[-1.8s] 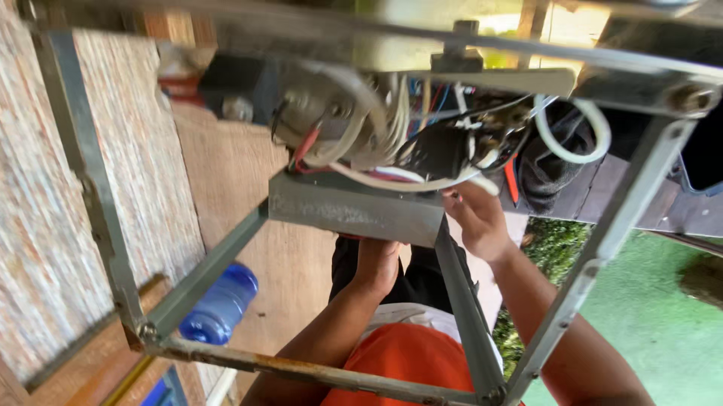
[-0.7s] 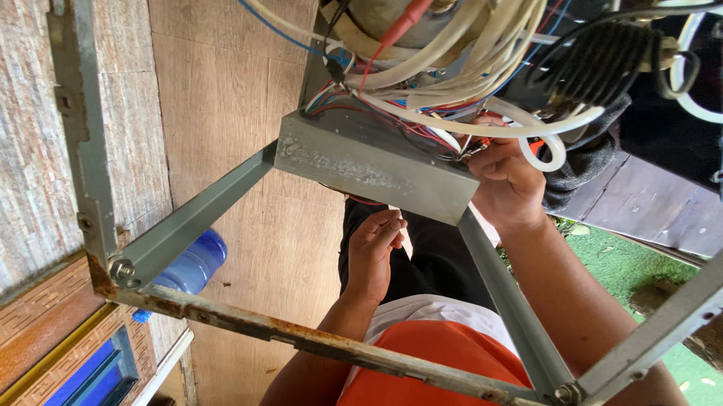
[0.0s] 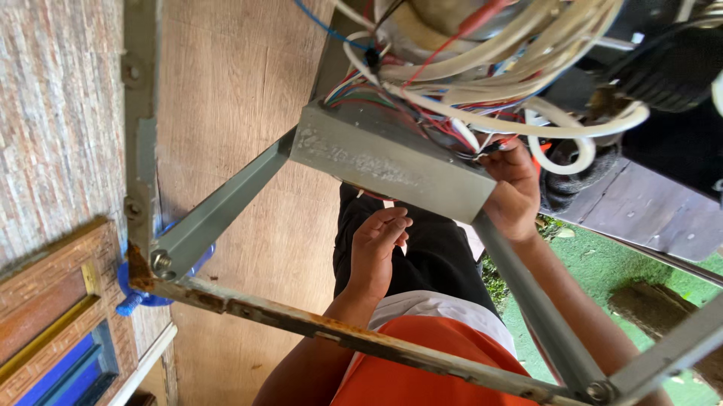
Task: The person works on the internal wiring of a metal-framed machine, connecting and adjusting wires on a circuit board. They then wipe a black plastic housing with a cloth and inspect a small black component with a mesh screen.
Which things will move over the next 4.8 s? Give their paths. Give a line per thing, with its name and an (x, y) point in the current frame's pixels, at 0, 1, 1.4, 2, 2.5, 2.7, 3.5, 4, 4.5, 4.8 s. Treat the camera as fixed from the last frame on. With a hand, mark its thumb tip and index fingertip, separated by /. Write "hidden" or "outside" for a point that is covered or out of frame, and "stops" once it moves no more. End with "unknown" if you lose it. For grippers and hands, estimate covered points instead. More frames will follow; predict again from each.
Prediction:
left hand: (401, 222)/(406, 213) (502, 188)/(512, 160) (498, 147)/(497, 135) (514, 160)/(524, 138) (451, 219)/(456, 203) (414, 249)/(419, 237) (408, 169)/(409, 169) (413, 179)/(415, 169) (416, 185)/(427, 172) (422, 181)/(427, 163)
right hand: (484, 183)/(486, 143) (481, 210)/(487, 152) (502, 209)/(507, 160) (527, 174)/(525, 154) (454, 227)/(505, 164) (430, 211)/(484, 170) (434, 170)/(463, 160) (437, 162)/(461, 159) stops

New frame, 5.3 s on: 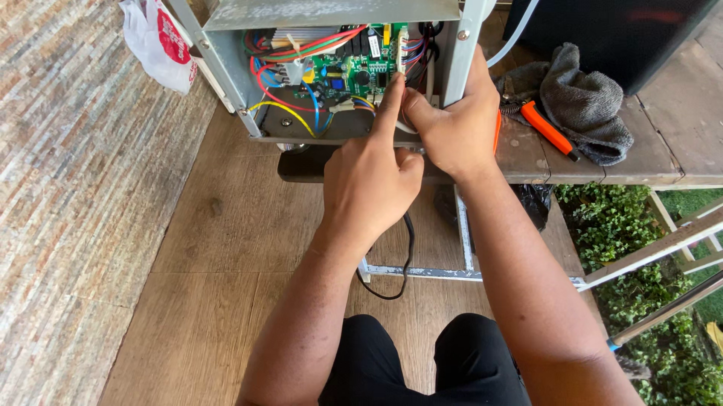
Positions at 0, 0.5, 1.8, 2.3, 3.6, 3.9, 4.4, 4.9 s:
left hand: (405, 154)/(394, 71) (377, 172)/(378, 132) (369, 191)/(374, 178) (373, 204)/(373, 180) (85, 208)/(114, 207) (136, 137)/(159, 138) outside outside
right hand: (405, 92)/(435, 48) (436, 129)/(474, 67) (445, 177)/(452, 167) (458, 192)/(456, 166) outside outside outside outside

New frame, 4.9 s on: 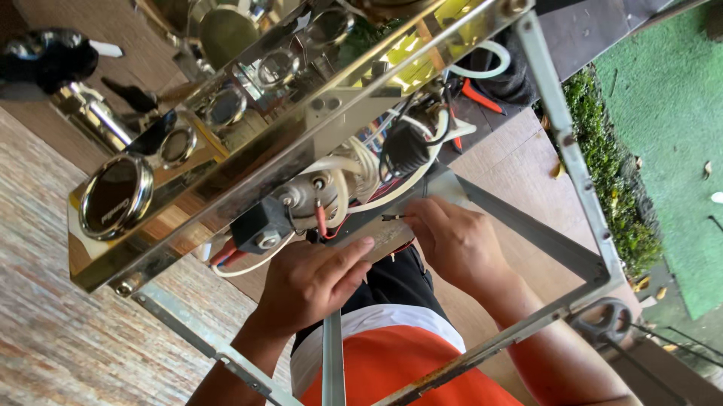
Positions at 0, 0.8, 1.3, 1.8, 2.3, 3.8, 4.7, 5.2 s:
black plastic water tank: outside outside outside (608, 58) (640, 56) outside stops
translucent hose with metal fitting: (442, 59) (442, 59) (442, 59) (442, 59) (442, 59) (442, 73) (441, 129) (483, 96)
thin black wire with connector: (416, 205) (405, 205) (407, 204) (410, 199) (404, 199) (399, 212) (394, 200) (465, 181)
left hand: (366, 266)/(367, 234) (422, 244)/(411, 232) (417, 241)/(404, 231) (415, 241)/(401, 230) (416, 242)/(402, 233) (411, 237)/(402, 227) (410, 244)/(407, 210) (330, 298)/(326, 293)
right hand: (410, 223)/(410, 214) (559, 236)/(555, 224) outside outside outside (453, 10)/outside (482, 117)/(489, 94) (567, 145)/(593, 77)

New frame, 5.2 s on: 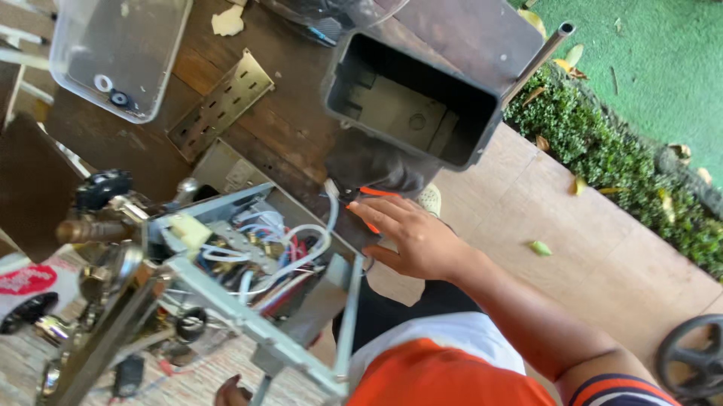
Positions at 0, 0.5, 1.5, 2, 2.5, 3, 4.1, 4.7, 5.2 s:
black plastic water tank: (412, 101) (412, 104) outside outside outside outside (538, 352) outside outside
left hand: (304, 374)/(303, 369) (416, 294)/(412, 287) outside/(431, 405) outside outside outside outside outside outside
right hand: (370, 252)/(356, 208) (476, 132)/(479, 125) outside outside outside outside/(617, 358) (573, 378)/(536, 366) outside outside

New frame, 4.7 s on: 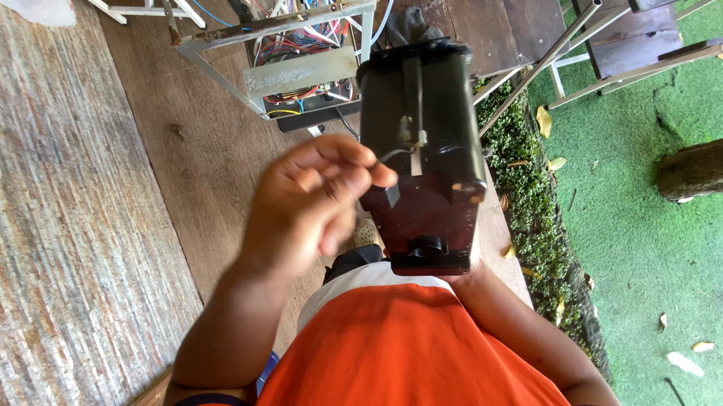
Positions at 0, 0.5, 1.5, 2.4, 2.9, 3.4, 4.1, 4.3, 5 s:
black plastic water tank: (421, 158) (386, 181) (378, 185) (433, 140) (446, 101) (492, 18) (526, 9) (525, 9) outside
dark gray cloth: (409, 25) (409, 25) (409, 25) (409, 25) (424, 31) outside outside outside outside
left hand: (356, 171)/(366, 164) (324, 130)/(326, 118) (381, 183)/(357, 131) (400, 102)/(390, 101) (403, 105)/(393, 104) (471, 45)/(463, 33) (490, 28)/(482, 16) (495, 26)/(487, 12) (502, 21)/(495, 7)
right hand: (453, 171)/(394, 173) (420, 187)/(374, 199) (437, 187)/(390, 194) (473, 109)/(453, 118) (429, 30)/(435, 21) outside (513, 8)/outside outside (514, 3)/outside

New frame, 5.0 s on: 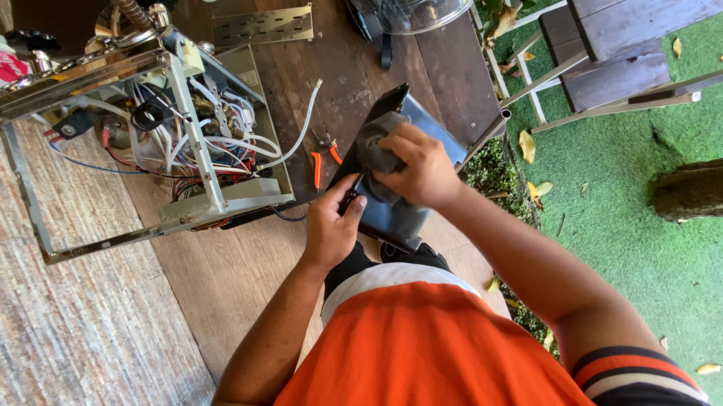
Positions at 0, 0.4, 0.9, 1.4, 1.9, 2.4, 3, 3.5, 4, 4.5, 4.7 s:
black plastic water tank: (398, 169) (396, 186) (402, 174) (401, 179) (403, 192) (402, 183) (362, 224) (298, 307) (259, 373) (278, 376) (269, 380)
dark gray cloth: (382, 152) (395, 133) (389, 174) (380, 165) (389, 165) (383, 176) (346, 211) (292, 289) (312, 336) (290, 330) (258, 386)
left hand: (365, 196)/(363, 174) (370, 201)/(367, 179) (381, 209)/(379, 177) (376, 208)/(373, 177) (374, 215)/(371, 186) (382, 223)/(378, 191) (355, 251)/(347, 223) (291, 340)/(288, 305) outside/(229, 376) (238, 404)/(254, 386) outside/(246, 395)
right hand: (382, 169)/(383, 142) (388, 163)/(393, 137) (386, 179)/(393, 159) (375, 179)/(382, 155) (397, 175)/(408, 156) (380, 196)/(382, 169) (351, 227)/(348, 205) (293, 293)/(290, 275) (314, 334)/(310, 314) (273, 353)/(279, 318) outside/(235, 394)

